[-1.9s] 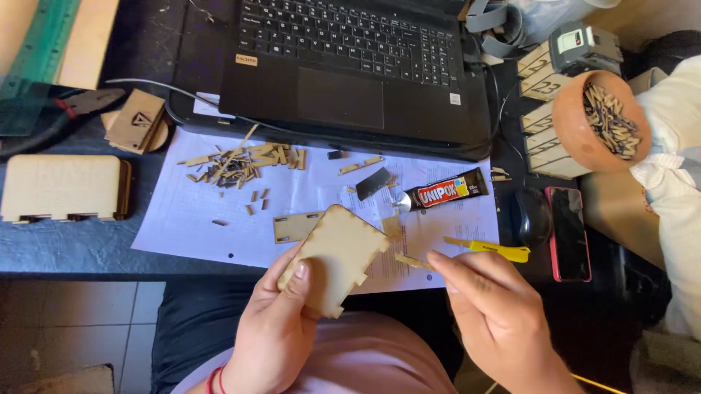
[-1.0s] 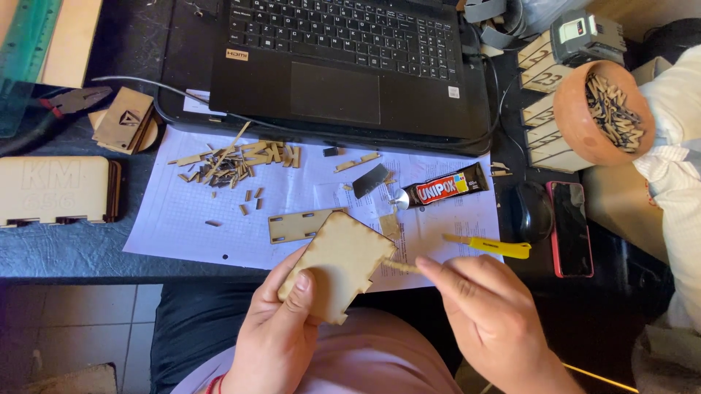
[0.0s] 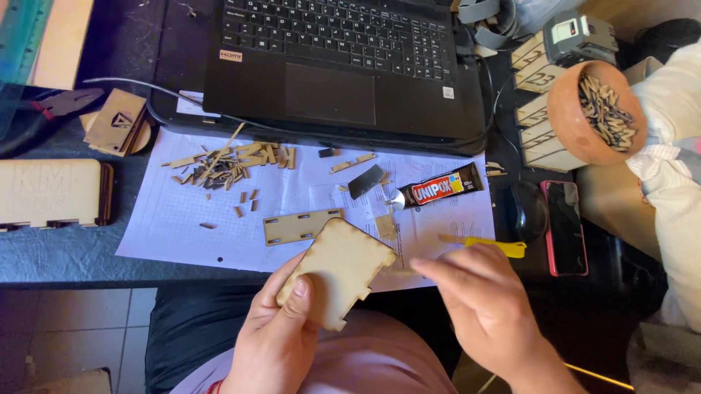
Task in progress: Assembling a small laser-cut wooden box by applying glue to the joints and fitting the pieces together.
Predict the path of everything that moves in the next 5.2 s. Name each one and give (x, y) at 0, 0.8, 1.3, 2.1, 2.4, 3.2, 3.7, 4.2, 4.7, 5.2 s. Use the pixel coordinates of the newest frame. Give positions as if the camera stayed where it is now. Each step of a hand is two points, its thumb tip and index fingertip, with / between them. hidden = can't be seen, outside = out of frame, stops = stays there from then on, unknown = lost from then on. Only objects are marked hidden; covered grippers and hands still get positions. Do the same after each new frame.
wooden panel engraved with 25 and QR code: (335, 273) (340, 269) (341, 268) (324, 257) (281, 253) (279, 254) (279, 254) (273, 258) (293, 253) (287, 254)
thin wooden glue applicator stick: (416, 274) (394, 294) (389, 291) (432, 274) (419, 215) (403, 155) (405, 220) (403, 225) (413, 229) (404, 221)
left hand: (302, 287)/(316, 249) (307, 280)/(321, 245) (309, 286)/(322, 249) (293, 274)/(306, 241) (238, 268)/(253, 234) (239, 269)/(259, 236) (238, 271)/(256, 238) (229, 273)/(252, 240) (270, 274)/(274, 236) (263, 276)/(270, 236)
right hand: (437, 276)/(418, 262) (419, 290)/(407, 281) (421, 292)/(406, 280) (457, 274)/(447, 264) (433, 233)/(422, 218) (418, 171)/(405, 158) (421, 233)/(414, 224) (417, 239)/(409, 224) (434, 245)/(421, 230) (416, 237)/(409, 219)

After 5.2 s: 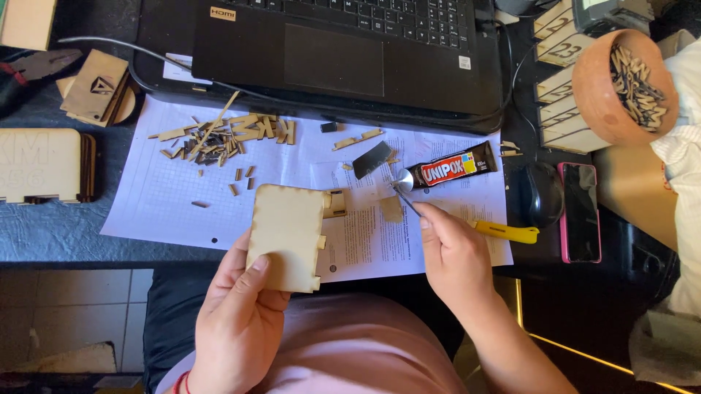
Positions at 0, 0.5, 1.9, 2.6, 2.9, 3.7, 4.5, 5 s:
wooden panel engraved with 25 and QR code: (286, 239) (285, 238) (328, 224) (335, 226) (337, 227) (336, 231) (320, 245) (247, 262)
thin wooden glue applicator stick: (411, 205) (412, 213) (391, 277) (391, 282) (393, 282) (402, 273) (468, 215) (438, 176)
left hand: (261, 261)/(268, 220) (265, 263)/(268, 220) (307, 249)/(307, 205) (313, 254)/(311, 207) (316, 253)/(313, 207) (318, 258)/(312, 210) (304, 291)/(311, 218) (238, 305)/(236, 239)
right hand: (423, 223)/(416, 203) (432, 220)/(415, 214) (431, 290)/(416, 276) (432, 286)/(411, 276) (435, 288)/(415, 279) (446, 280)/(426, 270) (503, 235)/(481, 214) (456, 175)/(438, 155)

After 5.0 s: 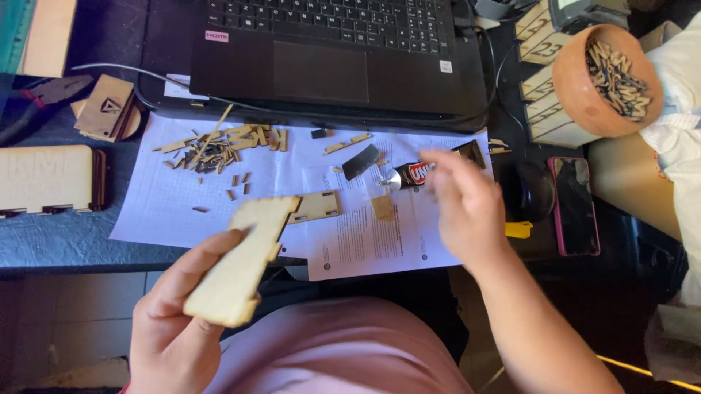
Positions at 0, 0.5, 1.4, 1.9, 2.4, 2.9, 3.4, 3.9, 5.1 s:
wooden panel engraved with 25 and QR code: (243, 260) (232, 266) (266, 256) (325, 251) (336, 260) (340, 261) (346, 268) (352, 269) (354, 272)
thin wooden glue applicator stick: (425, 175) (403, 203) (419, 205) (438, 228) (411, 233) (416, 231) (423, 224) (425, 235) (424, 242)
left hand: (234, 300)/(233, 240) (217, 291)/(233, 252) (241, 264)/(260, 258) (313, 243)/(328, 242) (324, 255)/(339, 251) (327, 257)/(343, 248) (335, 263)/(347, 258) (343, 266)/(345, 268) (344, 269)/(344, 275)
right hand: (441, 173)/(423, 155) (418, 219)/(408, 198) (442, 227)/(428, 207) (456, 252)/(453, 222) (433, 246)/(426, 231) (442, 244)/(435, 230) (453, 227)/(441, 218) (461, 233)/(444, 224) (455, 242)/(442, 234)

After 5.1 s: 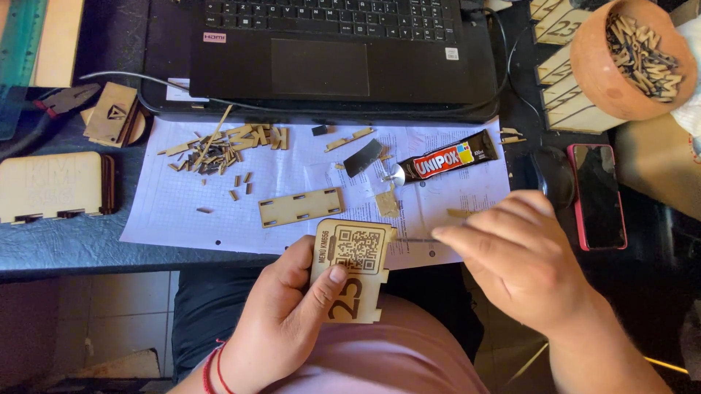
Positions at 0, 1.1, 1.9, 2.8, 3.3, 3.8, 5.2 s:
thin wooden glue applicator stick: (422, 240) (423, 279) (416, 273) (429, 297) (409, 306) (407, 313) (421, 325)
left hand: (339, 269)/(341, 275) (339, 261)/(352, 263) (342, 264)/(351, 269) (341, 258)/(346, 264) (342, 253)/(348, 261) (344, 254)/(351, 260) (344, 256)/(359, 254)
right hand: (455, 240)/(440, 231) (456, 277)/(444, 265) (453, 269)/(440, 263) (462, 292)/(454, 282) (441, 300)/(431, 294) (444, 309)/(430, 300) (457, 319)/(449, 309)

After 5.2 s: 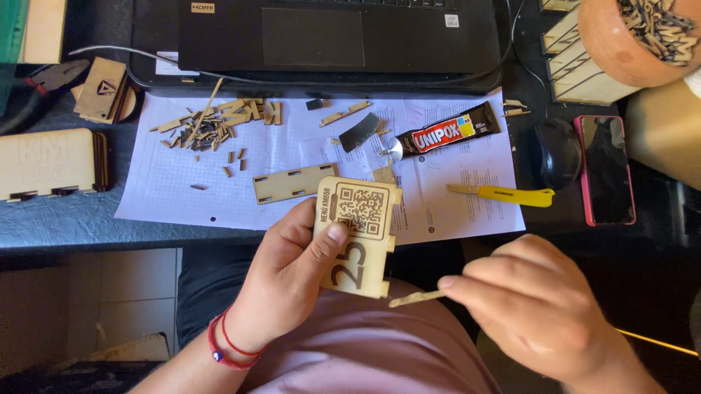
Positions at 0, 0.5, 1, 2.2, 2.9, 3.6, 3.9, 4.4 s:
wooden panel engraved with 25 and QR code: (356, 238) (361, 260) (367, 275) (365, 297) (365, 301) (368, 304) (369, 303) (379, 304)
thin wooden glue applicator stick: (419, 297) (416, 309) (417, 315) (392, 337) (399, 347) (402, 358) (412, 372) (434, 351)
left hand: (340, 228)/(357, 227) (341, 239)/(366, 244) (347, 250)/(370, 261) (356, 257)/(385, 292) (355, 261)/(382, 298) (358, 264)/(380, 300) (356, 265)/(380, 296) (354, 281)/(342, 309)
right hand: (457, 290)/(448, 279) (452, 301)/(434, 290) (454, 307)/(435, 296) (432, 343)/(418, 324) (439, 359)/(426, 337) (438, 363)/(425, 345) (451, 371)/(439, 376) (466, 336)/(458, 333)

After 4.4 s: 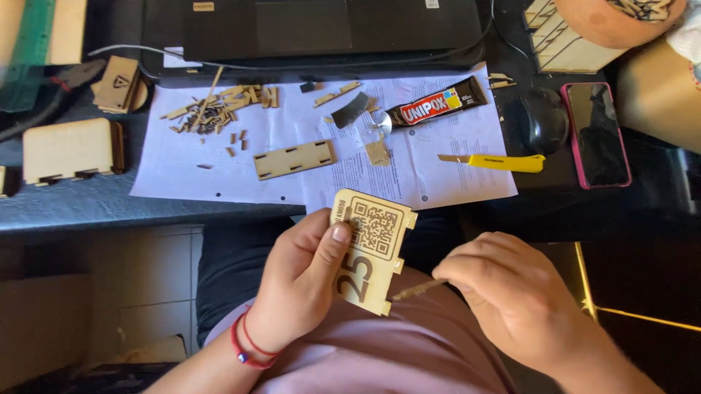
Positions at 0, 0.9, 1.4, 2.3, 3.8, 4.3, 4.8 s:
wooden panel engraved with 25 and QR code: (368, 252) (369, 253) (370, 261) (374, 270) (370, 254) (375, 253) (378, 253)
thin wooden glue applicator stick: (419, 289) (441, 273) (416, 253) (427, 248) (470, 250) (435, 258) (439, 265)
left hand: (342, 229)/(335, 260) (343, 223)/(359, 250) (347, 227)/(370, 258) (356, 233)/(371, 271) (346, 227)/(360, 250) (351, 235)/(329, 267) (352, 233)/(333, 265)
right hand: (449, 274)/(441, 271) (473, 266)/(448, 271) (439, 249)/(430, 252) (454, 245)/(446, 246) (509, 253)/(497, 243) (471, 249)/(459, 255) (482, 253)/(466, 255)

